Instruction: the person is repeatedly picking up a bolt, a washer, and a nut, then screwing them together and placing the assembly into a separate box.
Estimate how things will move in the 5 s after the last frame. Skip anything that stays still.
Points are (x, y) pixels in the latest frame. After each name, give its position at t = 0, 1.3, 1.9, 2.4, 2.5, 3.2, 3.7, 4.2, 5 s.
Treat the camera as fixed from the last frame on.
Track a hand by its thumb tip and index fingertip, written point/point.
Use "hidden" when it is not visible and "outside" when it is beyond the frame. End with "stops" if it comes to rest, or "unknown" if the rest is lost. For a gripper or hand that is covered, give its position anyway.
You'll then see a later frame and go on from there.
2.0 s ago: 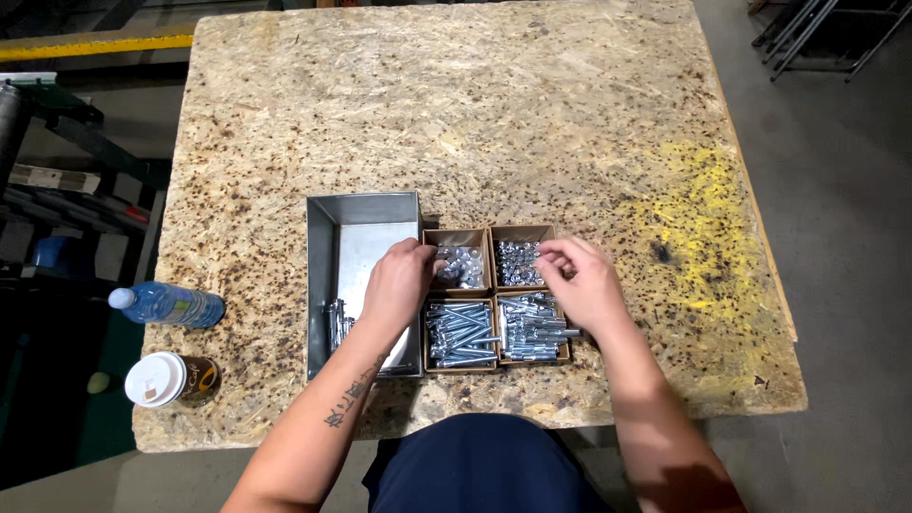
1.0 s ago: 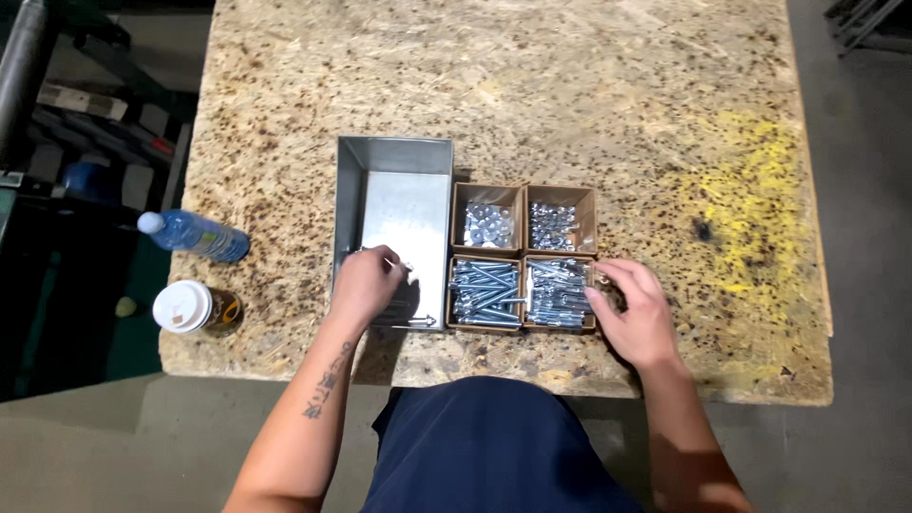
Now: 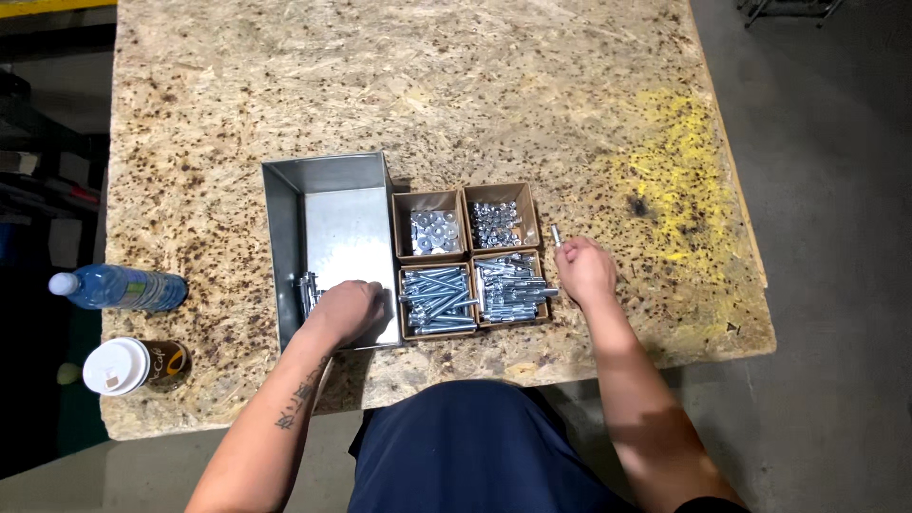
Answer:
steel sleeve: (557, 238) (537, 289) hidden hidden hidden hidden hidden hidden hidden
steel bolt: hidden hidden (436, 279) (427, 284) (424, 282) (421, 278) (415, 281) (435, 272) (470, 203)
left hand: (376, 312)/(374, 307) (490, 295)/(474, 298) (449, 293)/(448, 272) (439, 286)/(438, 267) (432, 284)/(432, 265) (428, 287)/(424, 265) (424, 287)/(418, 269) (420, 273)/(419, 263) (462, 209)/(462, 204)
right hand: (552, 257)/(561, 259) (539, 298)/(539, 285) (516, 319)/(521, 305) (556, 292)/(561, 294) (591, 293)/(595, 274) (512, 288)/(516, 277) (487, 287)/(493, 274) (487, 280)/(494, 282) (505, 216)/(502, 194)

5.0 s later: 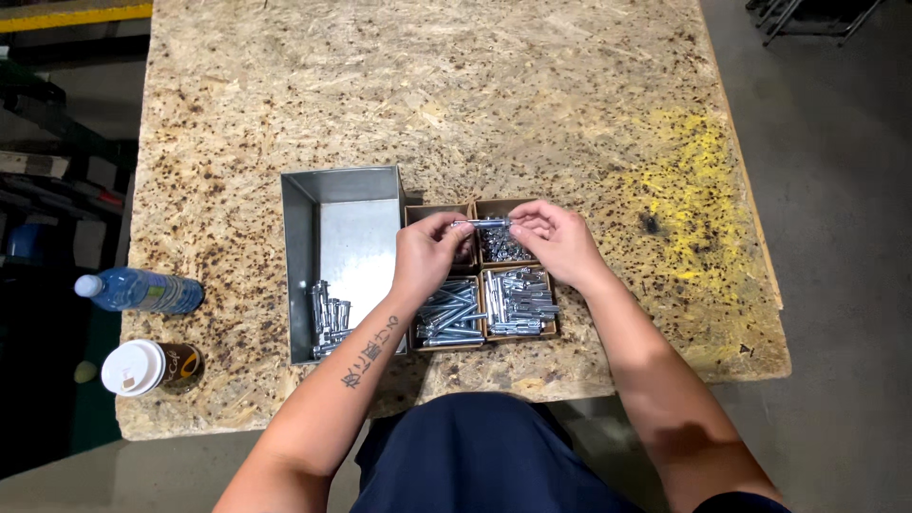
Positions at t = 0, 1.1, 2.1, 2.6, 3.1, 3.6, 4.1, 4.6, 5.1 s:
steel bolt: (482, 222) (483, 221) (480, 222) (482, 222) (403, 240) (436, 284) (429, 301) hidden hidden
steel sleeve: hidden hidden hidden hidden hidden (536, 283) (535, 296) (549, 296) hidden
left hand: (474, 227)/(474, 223) (474, 225)/(472, 218) (469, 224)/(469, 218) (471, 224)/(468, 217) (391, 242)/(391, 238) (421, 283)/(429, 275) (426, 308)/(424, 293) (383, 289)/(381, 281) (368, 287)/(369, 283)
right hand: (516, 236)/(514, 214) (518, 219)/(511, 226) (518, 229)/(518, 207) (502, 233)/(500, 204) (452, 252)/(451, 208) (527, 291)/(527, 278) (527, 306)/(527, 288) (588, 293)/(575, 279) (555, 310)/(560, 300)

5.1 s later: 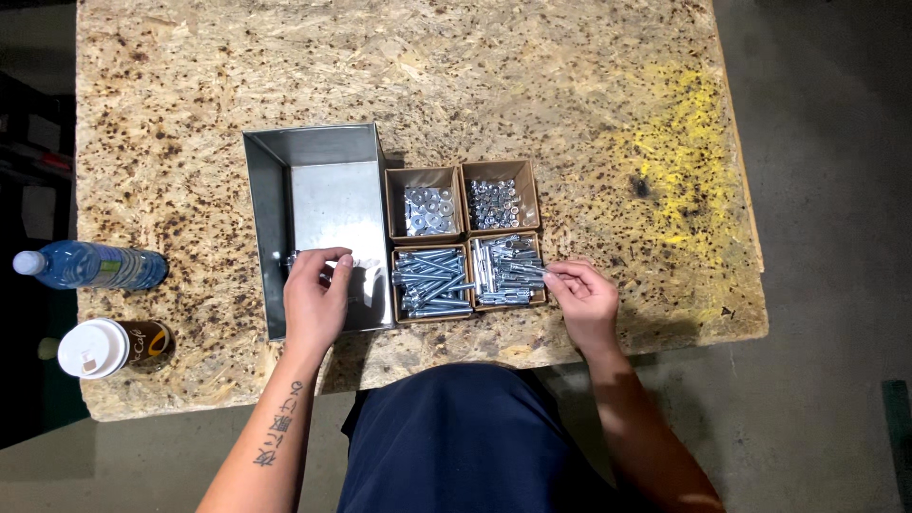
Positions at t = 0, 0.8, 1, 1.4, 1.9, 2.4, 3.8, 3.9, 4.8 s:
steel bolt: hidden hidden hidden hidden hidden (349, 224) (455, 176) (437, 175) (417, 267)
left hand: (345, 258)/(347, 253) (336, 260)/(338, 255) (330, 264)/(330, 258) (314, 256)/(313, 247) (340, 299)/(341, 297) (348, 235)/(344, 230) (437, 180)/(444, 171) (419, 177)/(427, 169) (410, 269)/(419, 254)
right hand: (544, 278)/(549, 268) (504, 237)/(507, 230) (509, 239)/(509, 233) (521, 226)/(515, 232) (534, 239)/(521, 237) (524, 235)/(512, 239) (533, 186)/(532, 178) (541, 190)/(538, 181) (535, 268)/(535, 256)

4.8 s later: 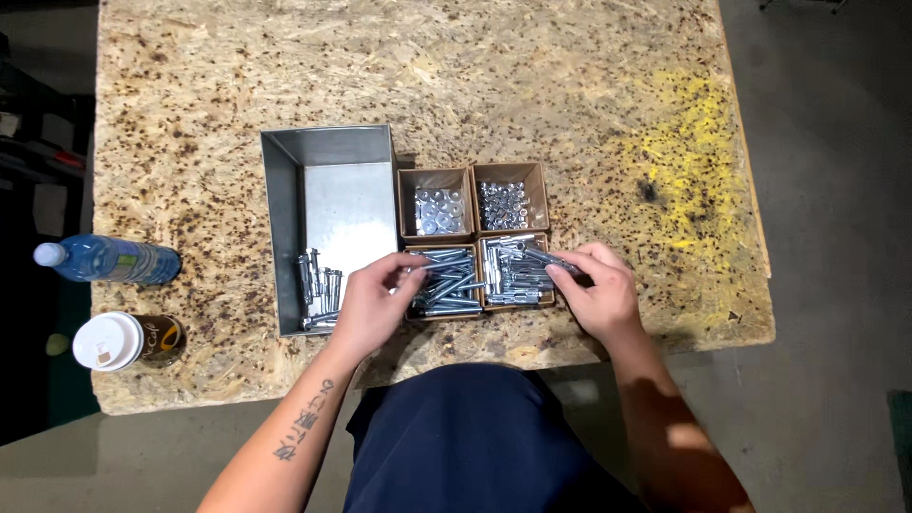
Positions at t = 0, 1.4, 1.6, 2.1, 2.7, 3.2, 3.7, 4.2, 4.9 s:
steel bolt: hidden hidden hidden (327, 233) (462, 201) (473, 187) (482, 187) (440, 186) (471, 244)
left hand: (425, 269)/(434, 254) (342, 273)/(337, 260) (339, 283)/(334, 282) (341, 246)/(329, 250) (472, 206)/(471, 192) (456, 185)/(460, 179) (459, 185)/(464, 179) (424, 185)/(429, 178) (457, 251)/(462, 234)
right hand: (547, 270)/(547, 258) (508, 301)/(517, 287) (512, 301)/(517, 288) (535, 286)/(533, 280) (506, 190)/(500, 220) (513, 181)/(508, 201) (518, 200)/(519, 172) (539, 185)/(535, 181) (523, 260)/(518, 253)

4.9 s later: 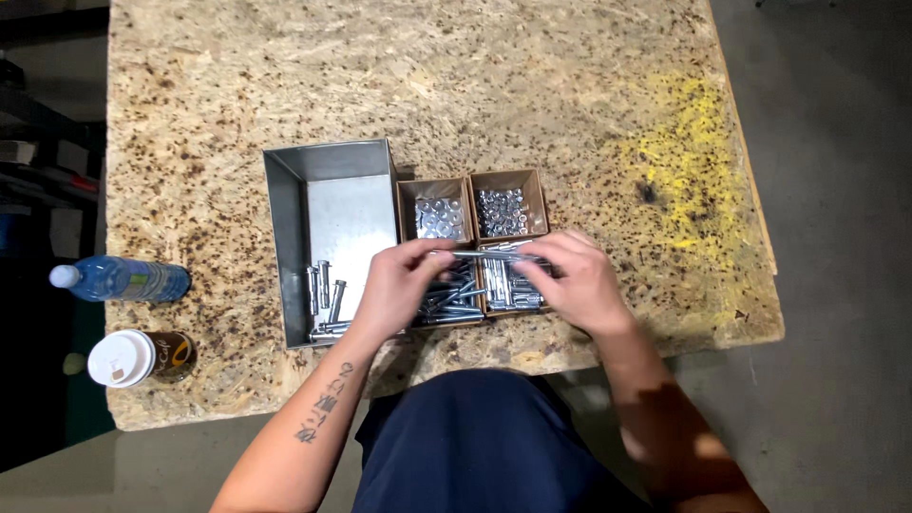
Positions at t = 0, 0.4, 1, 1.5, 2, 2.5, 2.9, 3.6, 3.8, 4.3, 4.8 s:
steel bolt: (467, 254) (434, 282) hidden hidden hidden hidden hidden hidden hidden hidden hidden
steel sleeve: (507, 256) (549, 277) (514, 270) (516, 264) (504, 260) stops
steel nut: hidden hidden hidden hidden hidden hidden (544, 209) (547, 307) (549, 312) (539, 309) (543, 306)
left hand: (454, 261)/(459, 244) (420, 286)/(422, 278) (388, 275)/(389, 267) (333, 272)/(329, 263) (336, 274)/(330, 266) (334, 287)/(328, 279) (341, 279)/(334, 270) (341, 278)/(333, 270) (320, 286)/(319, 277) (338, 307)/(340, 311) (431, 240)/(423, 233)
right hand: (520, 267)/(515, 261) (552, 291)/(553, 282) (513, 282)/(524, 280) (521, 281)/(534, 277) (527, 204)/(517, 199) (514, 208)/(517, 217) (538, 230)/(539, 222) (546, 319)/(549, 306) (541, 323)/(542, 307) (549, 309)/(554, 295) (527, 254)/(526, 249)

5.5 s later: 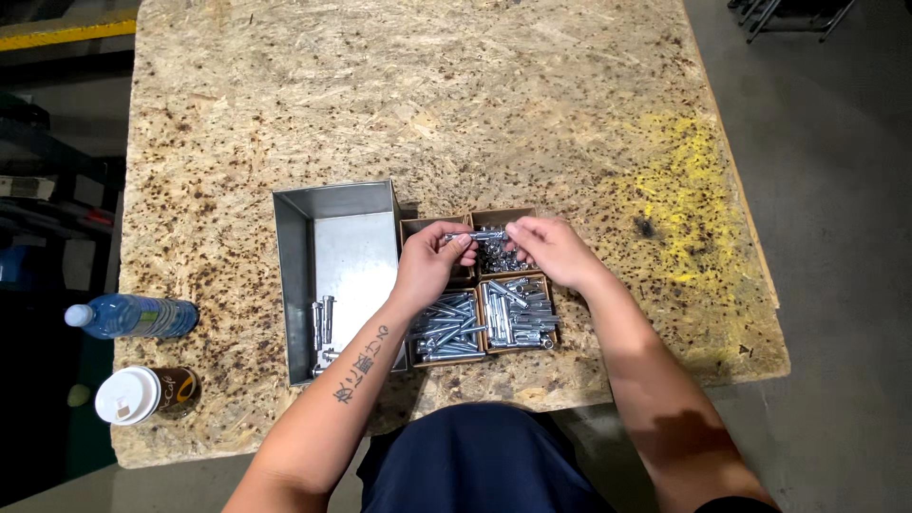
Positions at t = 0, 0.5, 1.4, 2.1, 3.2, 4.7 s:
steel bolt: (477, 235) (472, 234) (480, 238) (469, 274) (423, 331) hidden
left hand: (464, 237)/(469, 230) (462, 233)/(466, 227) (467, 237)/(471, 231) (459, 273)/(460, 263) (427, 333)/(421, 322) (366, 297)/(362, 287)
right hand: (515, 225)/(509, 242) (526, 248)/(519, 244) (519, 228)/(514, 243) (498, 278)/(496, 259) (544, 332)/(542, 320) (566, 305)/(560, 301)

